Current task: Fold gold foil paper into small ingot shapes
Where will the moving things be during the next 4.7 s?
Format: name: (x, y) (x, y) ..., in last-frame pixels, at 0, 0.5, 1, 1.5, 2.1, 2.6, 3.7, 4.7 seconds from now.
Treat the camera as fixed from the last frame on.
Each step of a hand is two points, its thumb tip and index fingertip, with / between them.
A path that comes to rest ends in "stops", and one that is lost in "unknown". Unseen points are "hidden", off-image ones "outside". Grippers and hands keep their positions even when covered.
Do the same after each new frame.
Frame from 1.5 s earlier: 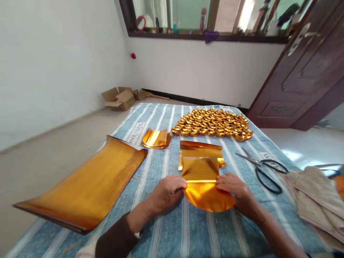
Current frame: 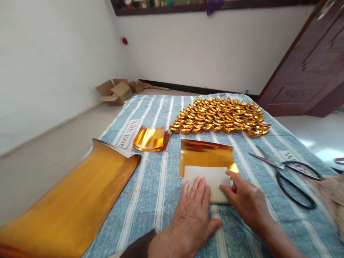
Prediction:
black-handled scissors: (282, 169) (282, 169) (282, 169) (282, 169) (282, 169) (282, 169) (282, 169) (277, 176)
left hand: (224, 224)/(211, 191) (219, 226)/(210, 190) (218, 227)/(210, 189) (227, 236)/(211, 190) (224, 242)/(220, 197) (206, 243)/(209, 200) (211, 194)/(218, 183) (221, 197)/(215, 168)
right hand: (224, 184)/(226, 173) (224, 183)/(226, 177) (224, 182)/(227, 180) (215, 192)/(220, 197) (230, 198)/(229, 189) (233, 197)/(230, 189) (230, 197)/(228, 190) (282, 189)/(283, 190)

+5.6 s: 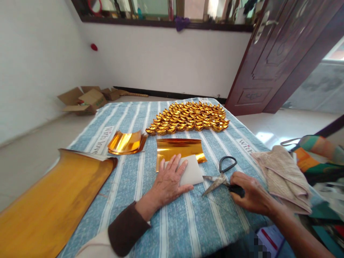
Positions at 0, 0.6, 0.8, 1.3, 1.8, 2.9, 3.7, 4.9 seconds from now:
black-handled scissors: (224, 179) (216, 183) (215, 183) (229, 177) (225, 176) (217, 182) (222, 176) (214, 179)
left hand: (192, 186)/(187, 162) (192, 183)/(189, 164) (192, 183)/(188, 164) (191, 184)/(187, 163) (191, 182)/(186, 160) (191, 181)/(186, 161) (187, 177)/(184, 157) (191, 178)/(194, 167)
right hand: (234, 191)/(233, 191) (229, 194)/(227, 194) (228, 195)/(226, 195) (239, 189)/(237, 188) (235, 187)/(234, 187) (228, 194)/(227, 194) (233, 187)/(231, 187) (218, 189)/(222, 191)

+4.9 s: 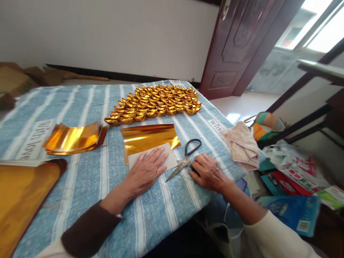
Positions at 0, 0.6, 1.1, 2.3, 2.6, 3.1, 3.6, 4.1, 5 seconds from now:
black-handled scissors: (187, 162) (186, 162) (187, 164) (182, 172) (181, 173) (177, 175) (178, 177) (177, 177) (168, 184)
gold foil sheet with white backing: (154, 160) (153, 160) (153, 160) (155, 164) (155, 164) (155, 165) stops
right hand: (191, 170)/(195, 171) (190, 168)/(195, 172) (192, 169)/(196, 174) (192, 176)/(194, 182) (189, 177)/(193, 184) (185, 178)/(189, 185) (188, 182)/(191, 188) (187, 181)/(190, 188) (179, 189)/(183, 195)

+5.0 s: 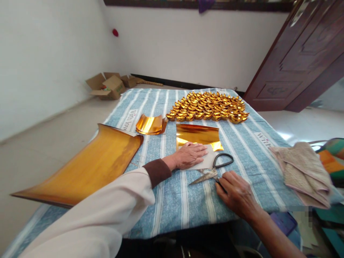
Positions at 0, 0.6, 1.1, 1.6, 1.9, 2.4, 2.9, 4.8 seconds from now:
black-handled scissors: (213, 173) (211, 176) (204, 174) (240, 165) (253, 147) (249, 149) stops
gold foil sheet with white backing: (197, 158) (196, 159) (196, 158) (199, 157) (200, 156) (198, 156) (197, 156) (150, 123)
left hand: (203, 160)/(209, 154) (204, 161)/(209, 154) (204, 160)/(209, 155) (202, 159)/(207, 153) (207, 171)/(206, 157) unknown
right hand: (219, 182)/(221, 190) (215, 185)/(217, 193) (209, 183)/(213, 192) (244, 174)/(244, 176) (249, 150)/(251, 155) (223, 164)/(220, 155) (215, 154)/(212, 144) (204, 147)/(201, 152)

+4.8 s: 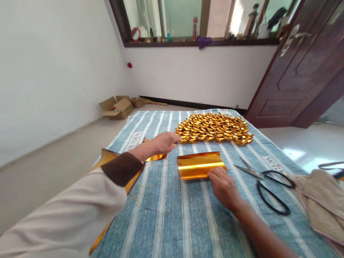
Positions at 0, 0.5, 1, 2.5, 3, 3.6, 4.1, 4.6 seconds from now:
gold foil sheet with white backing: (200, 166) (210, 198) (209, 182) (207, 176) (208, 176) (208, 176) (209, 174) (208, 172)
left hand: (174, 146)/(181, 145) (194, 202)/(204, 204) (200, 197)/(200, 200) (193, 174)/(198, 171) (200, 174)/(201, 175) (207, 181)/(204, 175) (207, 183)/(205, 171) (200, 181)/(203, 169)
right hand: (211, 176)/(208, 181) (226, 188)/(222, 193) (225, 202)/(222, 201) (219, 176)/(222, 179) (218, 175)/(222, 179) (218, 176)/(222, 179) (211, 181)/(221, 179) (215, 183)/(224, 178)

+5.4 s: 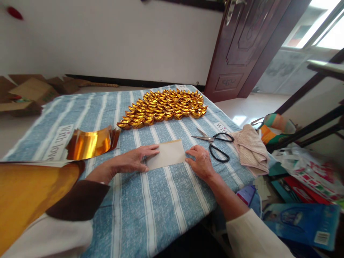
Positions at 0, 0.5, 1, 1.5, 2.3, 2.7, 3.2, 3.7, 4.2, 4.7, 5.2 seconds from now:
black-handled scissors: (212, 141) (212, 141) (212, 143) (206, 155) (197, 156) (196, 155) (195, 151) (196, 152) (199, 156) (192, 155) (191, 157)
left hand: (148, 167)/(161, 153) (176, 163)/(177, 150) (176, 159)/(172, 141) (175, 158)/(171, 137) (174, 161)/(177, 152) (174, 159)/(177, 149) (177, 154)/(177, 145) stops
right hand: (187, 159)/(185, 155) (195, 151)/(195, 151) (213, 152)/(215, 152) (218, 166)/(217, 164) (207, 166)/(207, 166) (202, 163)/(206, 165) (202, 158)/(204, 159) (201, 159)/(204, 161) (207, 164)/(209, 166) (199, 162)/(203, 165) (199, 163)/(202, 166)

